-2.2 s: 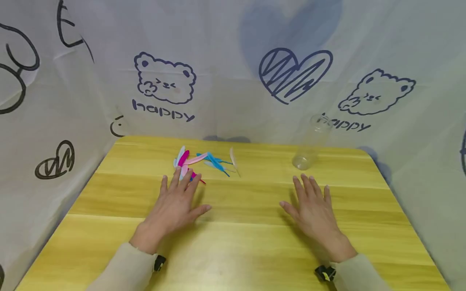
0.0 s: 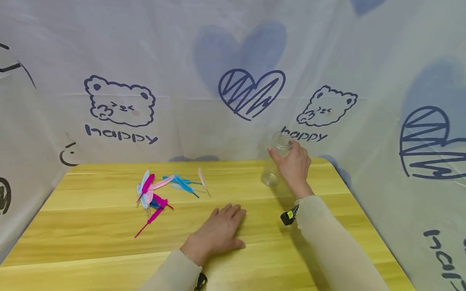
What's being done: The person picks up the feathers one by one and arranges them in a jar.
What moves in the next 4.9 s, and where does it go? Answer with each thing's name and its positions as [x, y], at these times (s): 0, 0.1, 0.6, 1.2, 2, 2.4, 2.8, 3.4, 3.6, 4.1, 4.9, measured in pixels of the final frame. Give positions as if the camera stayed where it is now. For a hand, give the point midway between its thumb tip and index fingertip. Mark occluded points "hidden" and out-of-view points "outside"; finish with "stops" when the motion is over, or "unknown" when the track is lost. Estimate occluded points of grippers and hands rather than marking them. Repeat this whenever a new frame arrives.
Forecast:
clear plastic jar: [275, 160] [275, 161] [268, 170] [250, 188] [221, 208] stops
left hand: [244, 222] [244, 222] [242, 224] [228, 223] [208, 222] [206, 224] [205, 225] [199, 227] [195, 225] [164, 216] [149, 221]
right hand: [276, 145] [276, 147] [268, 156] [248, 173] [218, 195] stops

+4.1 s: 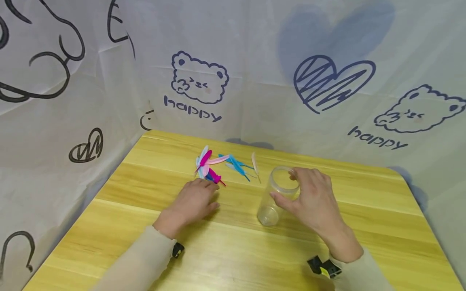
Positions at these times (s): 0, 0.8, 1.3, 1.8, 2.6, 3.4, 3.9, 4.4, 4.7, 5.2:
magenta feather: [207, 190] [209, 189] [220, 201] [222, 203] [222, 203] [237, 176] [250, 161] [285, 153] [301, 153] [296, 164]
left hand: [219, 193] [204, 194] [211, 196] [215, 196] [214, 195] [229, 176] [242, 163] [274, 154] [289, 156] [284, 166]

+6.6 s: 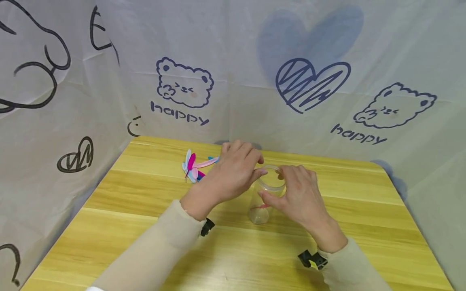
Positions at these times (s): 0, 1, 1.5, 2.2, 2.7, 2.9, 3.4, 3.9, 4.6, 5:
magenta feather: [191, 162] [191, 162] [191, 162] [189, 169] [190, 168] [189, 168] [188, 169] [190, 170] [204, 167] [210, 163]
left hand: [259, 166] [188, 165] [203, 179] [196, 187] [188, 172] [184, 173] [178, 176] [181, 172] [196, 167] [202, 164]

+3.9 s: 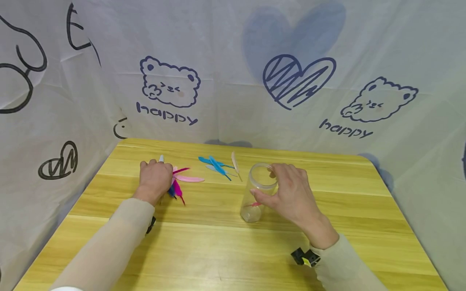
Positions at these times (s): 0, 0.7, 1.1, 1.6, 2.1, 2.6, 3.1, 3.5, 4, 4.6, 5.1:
magenta feather: [180, 171] [194, 168] [199, 163] [209, 155] [225, 152] [240, 146] [260, 145] [274, 159] [269, 168] [251, 207] [251, 207]
left hand: [171, 174] [186, 168] [192, 164] [201, 157] [217, 153] [231, 148] [251, 148] [262, 161] [256, 167] stops

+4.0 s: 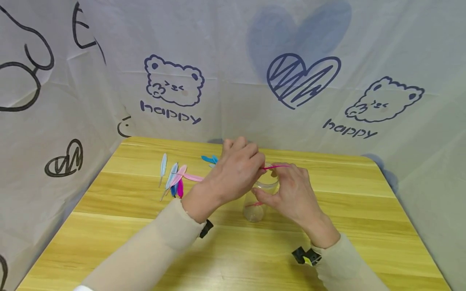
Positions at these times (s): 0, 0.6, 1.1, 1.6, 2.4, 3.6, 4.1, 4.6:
magenta feather: [273, 167] [256, 207] stops
light pink feather: [192, 177] [192, 177] [192, 177] [192, 177] [192, 177] [192, 177] [203, 178] [199, 178]
left hand: [260, 167] [259, 167] [259, 167] [257, 164] [217, 154] [188, 175] [191, 175] [185, 177]

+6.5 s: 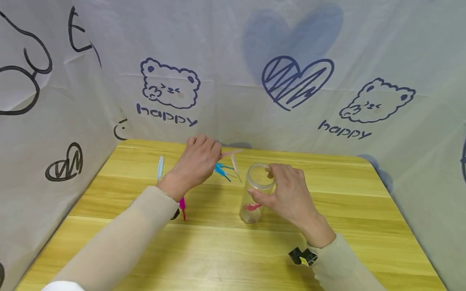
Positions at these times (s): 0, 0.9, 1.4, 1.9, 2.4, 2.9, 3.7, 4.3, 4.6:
light pink feather: [228, 154] [252, 144] [273, 136] [285, 153] [269, 162] [258, 178] [252, 200] stops
left hand: [216, 155] [237, 149] [259, 147] [267, 162] [255, 167] [255, 168] [251, 165] [208, 163] [192, 172]

